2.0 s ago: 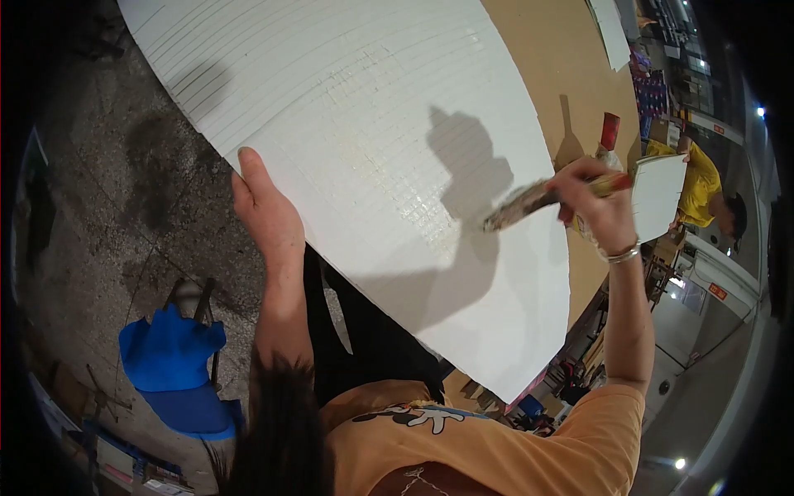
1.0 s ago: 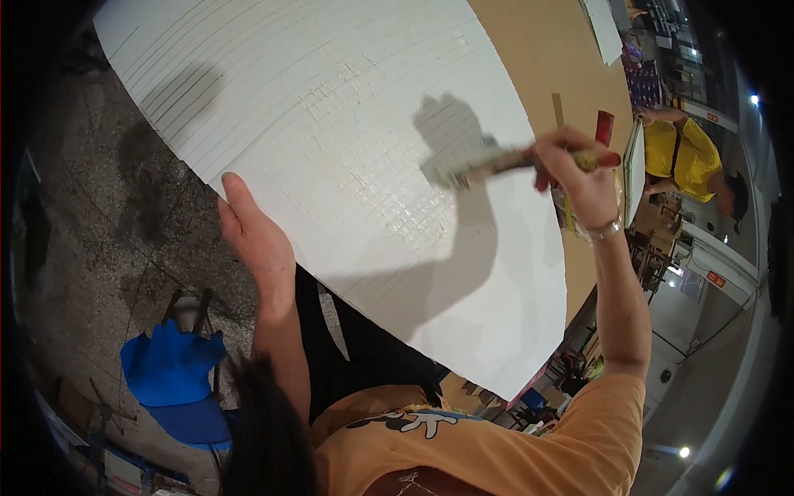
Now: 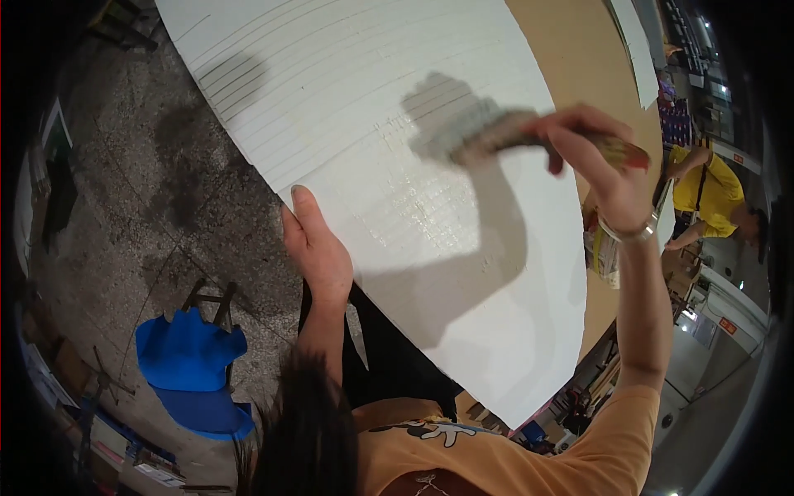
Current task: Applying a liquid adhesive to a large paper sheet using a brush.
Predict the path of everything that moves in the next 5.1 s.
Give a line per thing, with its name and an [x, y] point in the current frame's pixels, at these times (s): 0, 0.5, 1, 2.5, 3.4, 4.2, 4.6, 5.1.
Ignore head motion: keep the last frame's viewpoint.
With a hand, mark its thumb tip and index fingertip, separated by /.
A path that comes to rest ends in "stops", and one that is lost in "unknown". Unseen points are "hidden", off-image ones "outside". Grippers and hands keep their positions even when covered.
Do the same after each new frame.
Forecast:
wide glue brush with red-tipped handle: [521, 130] [466, 142] [497, 217] [498, 38] [562, 91] [493, 3] outside [501, 31]
left hand: [298, 189]/[313, 183] [307, 186]/[321, 176] [309, 184]/[325, 180] [288, 164]/[301, 157] [290, 169]/[304, 161] [287, 172]/[300, 165] [237, 153]/[259, 142] [227, 53]/[237, 70]
right hand: [566, 109]/[548, 104] [503, 133]/[493, 133] [510, 195]/[513, 192] [535, 38]/[523, 39] [597, 90]/[583, 92] [536, 5]/[521, 6] outside [536, 9]/[523, 11]

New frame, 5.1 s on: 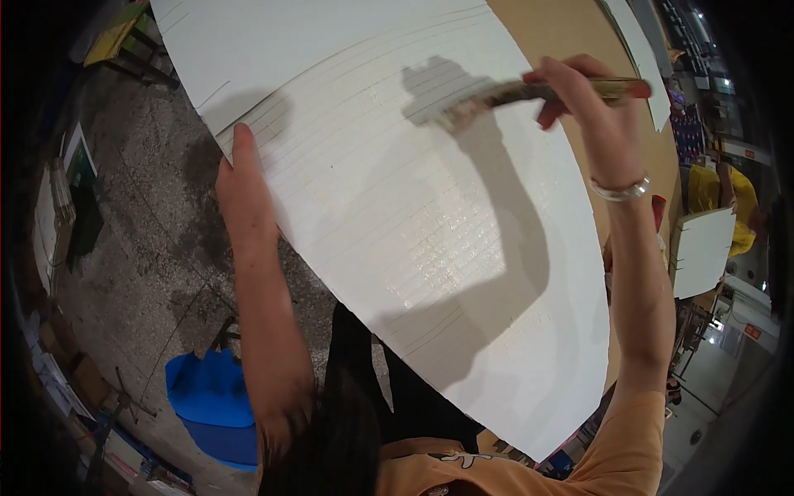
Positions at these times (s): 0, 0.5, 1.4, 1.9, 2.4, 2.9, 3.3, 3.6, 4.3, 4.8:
wide glue brush with red-tipped handle: [511, 93] [453, 45] [590, 152] [585, 132] [592, 206] [601, 264] [600, 268] [598, 249] [596, 239] [597, 289]
left hand: [242, 122]/[255, 133] [246, 123]/[260, 131] [240, 120]/[252, 133] [238, 121]/[246, 134] [229, 122]/[237, 133] [230, 122]/[235, 137] [226, 120]/[229, 134] [224, 117]/[228, 131] [222, 110]/[226, 129] [222, 107]/[228, 127]
right hand: [546, 67]/[532, 67] [491, 31]/[481, 30] [600, 144]/[595, 148] [614, 138]/[604, 140] [617, 199]/[607, 199] [623, 246]/[615, 251] [623, 253]/[616, 256] [623, 245]/[615, 247] [615, 261]/[604, 242] [616, 307]/[609, 295]

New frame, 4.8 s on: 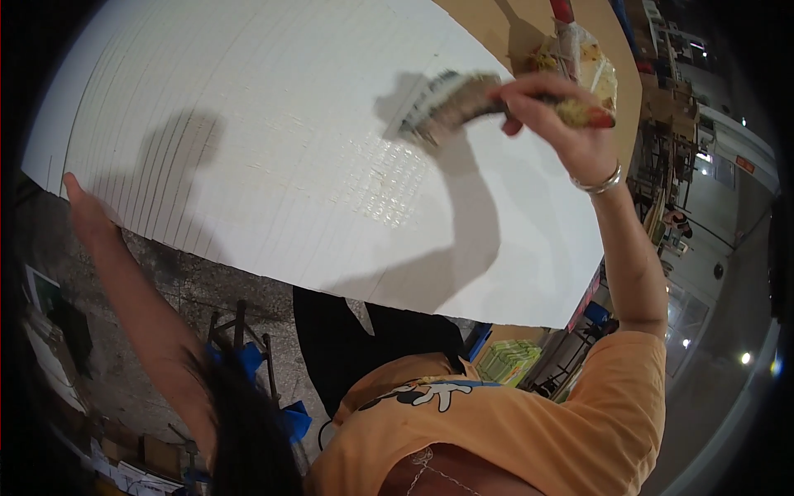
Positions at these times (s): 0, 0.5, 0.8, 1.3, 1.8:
wide glue brush with red-tipped handle: [484, 98] [434, 48] [545, 173] [588, 181] [563, 195]
left hand: [69, 172]/[90, 176] [68, 169]/[91, 171] [70, 163]/[92, 174] [69, 170]/[89, 173] [116, 236]/[131, 239]
right hand: [524, 111]/[510, 101] [482, 67]/[468, 55] [588, 137]/[567, 153] [663, 193]/[629, 177] [616, 213]/[592, 210]

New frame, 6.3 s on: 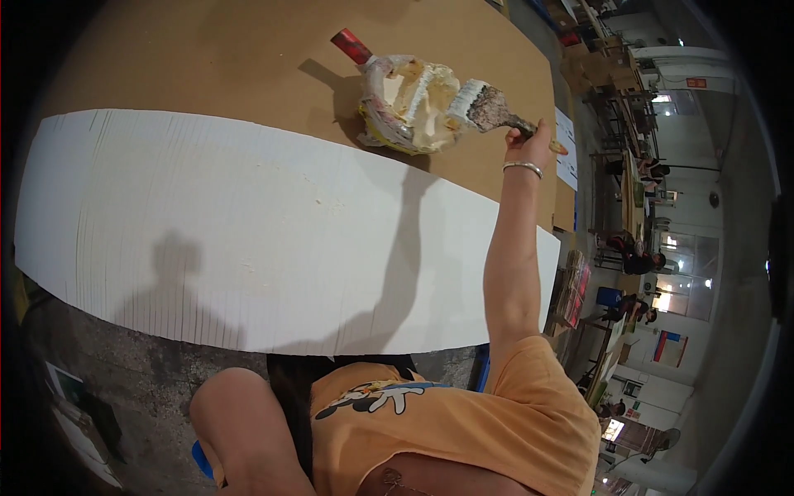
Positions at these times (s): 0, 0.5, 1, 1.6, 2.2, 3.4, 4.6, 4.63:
wide glue brush with red-tipped handle: [499, 114] [548, 155] [496, 181] [398, 245] [408, 270] [368, 266] [261, 295] [283, 306]
right hand: [544, 119]/[530, 122] [585, 189]/[570, 172] [561, 174]/[535, 171] [444, 201]/[421, 216] [424, 266]/[419, 257] [382, 266]/[380, 252] [264, 300]/[266, 280] [276, 306]/[277, 287]

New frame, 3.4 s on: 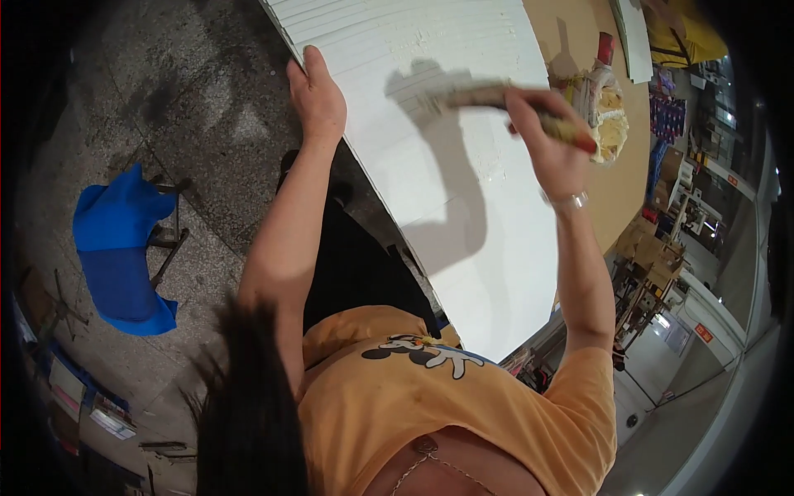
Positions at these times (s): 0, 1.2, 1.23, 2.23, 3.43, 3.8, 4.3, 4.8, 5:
wide glue brush with red-tipped handle: [496, 98] [417, 18] [420, 40] outside [446, 75] [460, 117] [447, 162] [493, 218] [498, 132]
left hand: [312, 47]/[301, 53] [287, 3]/[270, 23] [286, 3]/[270, 22] outside/[281, 12] outside/[284, 11] outside/[285, 14] outside/[268, 8] outside/[259, 15] outside/[262, 16]
right hand: [513, 104]/[513, 100] [425, 17]/[436, 17] [429, 27]/[440, 26] outside [449, 92]/[460, 86] [460, 125]/[474, 118] [449, 176]/[470, 172] [499, 217]/[508, 216] [495, 145]/[508, 137]

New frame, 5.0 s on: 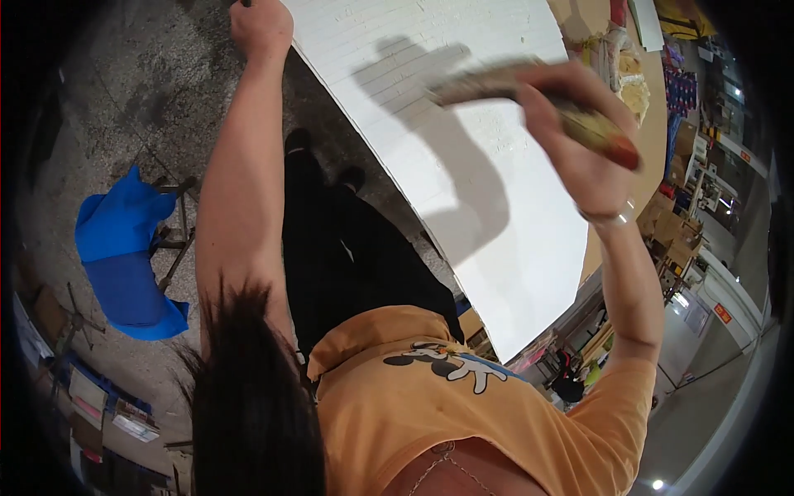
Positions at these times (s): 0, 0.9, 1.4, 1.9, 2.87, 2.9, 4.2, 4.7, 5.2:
wide glue brush with red-tipped handle: [519, 86] hidden hidden hidden outside outside hidden hidden hidden

